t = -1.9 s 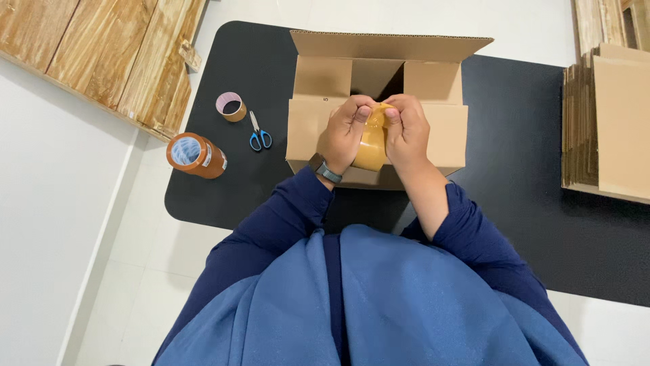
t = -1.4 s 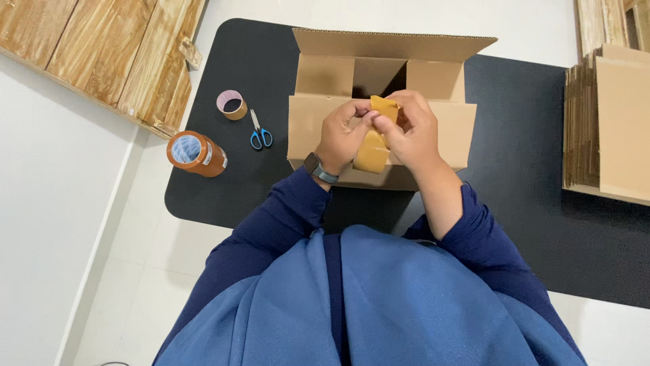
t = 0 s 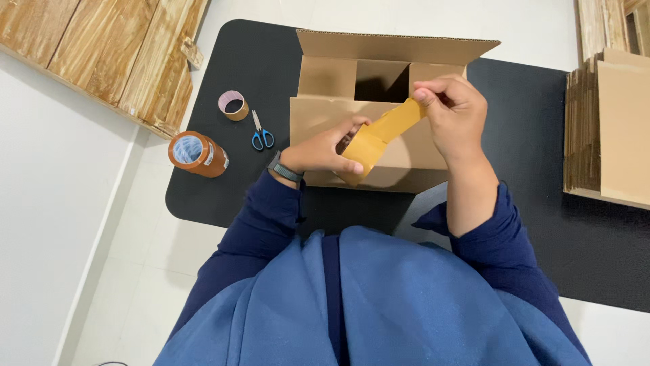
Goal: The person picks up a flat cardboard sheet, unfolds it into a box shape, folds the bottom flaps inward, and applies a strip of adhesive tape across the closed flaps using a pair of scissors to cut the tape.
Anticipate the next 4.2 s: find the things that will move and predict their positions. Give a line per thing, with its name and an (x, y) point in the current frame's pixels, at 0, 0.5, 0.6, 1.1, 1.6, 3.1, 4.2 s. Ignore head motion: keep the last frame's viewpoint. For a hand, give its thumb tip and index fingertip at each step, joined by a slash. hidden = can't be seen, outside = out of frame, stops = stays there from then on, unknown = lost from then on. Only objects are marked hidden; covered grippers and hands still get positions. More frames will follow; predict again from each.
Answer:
roll of yellow-brown packing tape: (360, 155) (338, 149) (341, 142) (350, 134) (312, 99) (308, 156) (276, 109)
left hand: (363, 172)/(372, 125) (345, 161)/(348, 119) (344, 154)/(340, 109) (343, 175)/(351, 104) (336, 133)/(293, 86) (296, 191)/(306, 122) (295, 142)/(252, 108)
right hand: (417, 86)/(421, 84) (434, 107)/(439, 95) (437, 110)/(443, 99) (462, 81)/(466, 73) (486, 90)/(490, 83) (491, 47)/(492, 43) (556, 82)/(557, 80)

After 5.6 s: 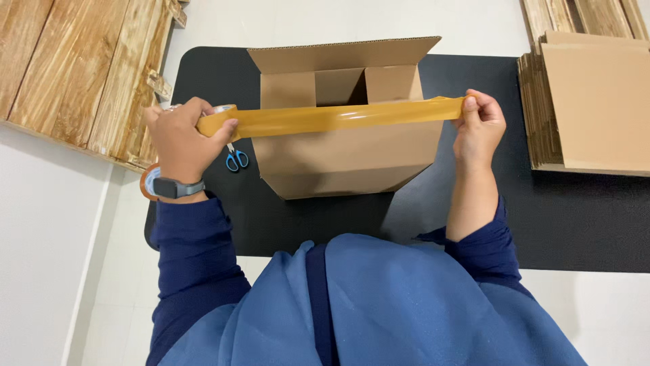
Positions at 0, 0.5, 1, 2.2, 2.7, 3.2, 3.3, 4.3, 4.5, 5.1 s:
roll of yellow-brown packing tape: (216, 124) (218, 123) (219, 119) (222, 112) (223, 110) (226, 111) (227, 109) (217, 119) (214, 115) (213, 114)
left hand: (237, 122)/(211, 117) (238, 117)/(215, 114) (238, 113)/(218, 109) (242, 111)/(224, 97) (243, 109)/(226, 95) (244, 110)/(227, 96) (246, 112)/(229, 95) (229, 113)/(225, 100) (224, 115)/(218, 102) (228, 116)/(222, 97)
right hand: (468, 95)/(468, 90) (461, 94)/(458, 89) (436, 102)/(453, 84) (428, 111)/(456, 90) (415, 123)/(446, 99) (425, 108)/(460, 87) (371, 106)/(388, 77) (248, 113)/(253, 110) (239, 113)/(246, 106) (228, 123)/(221, 96)

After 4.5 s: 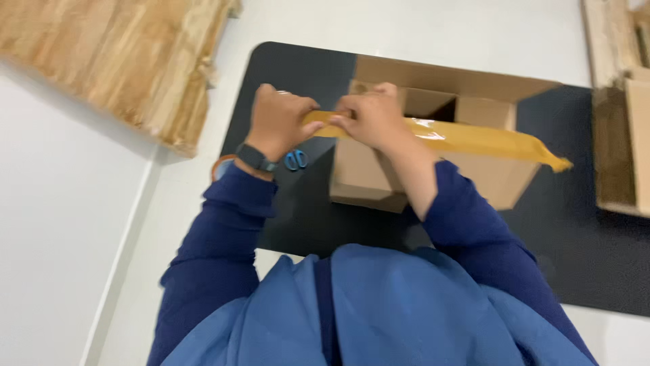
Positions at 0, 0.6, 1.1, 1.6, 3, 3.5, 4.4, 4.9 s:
roll of yellow-brown packing tape: (310, 122) (307, 120) (288, 125) (293, 113) (277, 102) (277, 107) (277, 104) (281, 109)
blue-handled scissors: (295, 157) (295, 157) (295, 157) (295, 157) (292, 155) (294, 156) (267, 165) (285, 112)
left hand: (319, 123)/(315, 109) (321, 123)/(319, 104) (296, 121)/(303, 97) (302, 122)/(300, 99) (286, 164)/(283, 160) (301, 156)/(290, 160) (271, 178)/(257, 167) (280, 135)/(279, 104)
right hand: (333, 122)/(340, 115) (323, 132)/(324, 105) (293, 172)/(304, 152) (302, 149)/(304, 142) (296, 117)/(298, 111) (295, 120)/(297, 112) (292, 116)/(296, 107) (304, 113)/(299, 115)

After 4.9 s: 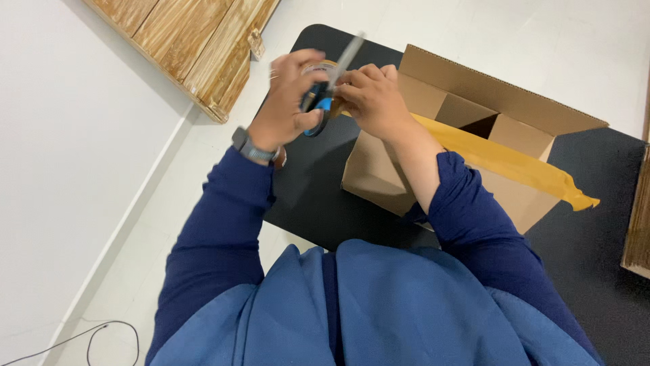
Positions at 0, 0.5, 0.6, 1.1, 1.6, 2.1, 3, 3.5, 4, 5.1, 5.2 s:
roll of yellow-brown packing tape: (325, 86) (336, 104) (334, 101) (306, 100) (315, 95) stops
blue-handled scissors: (330, 88) (339, 79) (337, 76) (402, 69) (335, 180) (334, 164) (322, 128) stops
left hand: (320, 110)/(325, 80) (337, 100)/(328, 80) (336, 101)/(328, 79) (315, 98)/(335, 53) (321, 94)/(335, 76) (320, 92)/(335, 71) (314, 92)/(329, 71) (315, 93)/(328, 71) (314, 92)/(324, 74) stops
right hand: (345, 97)/(341, 98) (352, 101)/(344, 86) (341, 105)/(339, 85) (386, 75)/(384, 70) (340, 183)/(336, 180) (326, 185)/(337, 167) (309, 139)/(325, 130) (309, 136)/(325, 130) (309, 129)/(326, 129) stops

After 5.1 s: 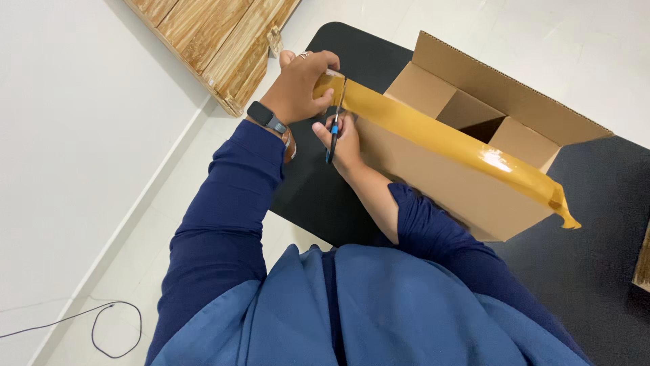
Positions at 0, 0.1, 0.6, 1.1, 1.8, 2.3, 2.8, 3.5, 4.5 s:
roll of yellow-brown packing tape: (325, 86) (324, 86) (319, 82) (302, 93) (318, 171) (329, 179) stops
blue-handled scissors: (336, 123) (335, 124) (333, 130) (330, 138) (421, 253) (477, 280) (512, 280) stops
strip of yellow-brown tape: hidden hidden (459, 155) (459, 155) (459, 155) (461, 162) (470, 164) (466, 153) (471, 150)
left hand: (326, 92)/(336, 74) (325, 90)/(335, 73) (323, 84)/(325, 66) (307, 98)/(312, 83) (325, 187)/(323, 182) (325, 96)/(341, 94) (343, 87)/(362, 84) (343, 82)/(329, 59) (378, 103)/(342, 47)
right hand: (315, 126)/(333, 128) (316, 126)/(335, 128) (313, 133)/(336, 130) (314, 139)/(331, 135) (423, 265)/(422, 253) (472, 296)/(482, 286) (549, 225)/(581, 208) (549, 209)/(564, 207) (556, 214)/(577, 204)

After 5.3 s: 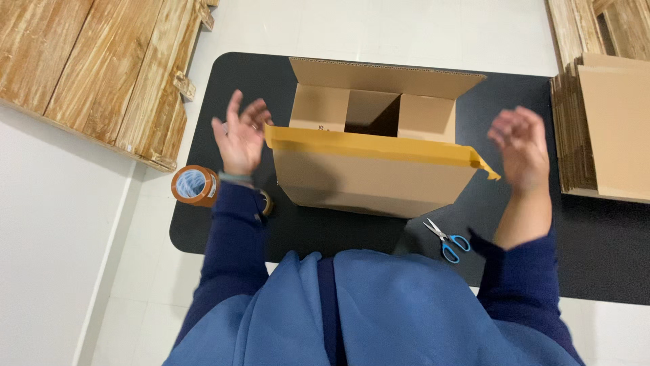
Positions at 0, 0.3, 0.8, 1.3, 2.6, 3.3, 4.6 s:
open brown cardboard box: (372, 139) (372, 139) (375, 150) (378, 159) stops
strip of yellow-brown tape: (378, 146) (378, 146) (378, 146) (378, 172) (375, 150) (382, 143) (383, 144)
left hand: (222, 123)/(239, 92) (289, 95)/(276, 52) (278, 135)/(303, 129) (269, 174)/(288, 140) (296, 153)/(274, 100) (301, 148)/(287, 88) (304, 142)/(301, 128)
right hand: (509, 147)/(518, 109) (462, 86)/(477, 60) (459, 167)/(446, 143) (484, 218)/(453, 162) (449, 170)/(480, 144) (458, 150)/(484, 131) (463, 142)/(472, 141)

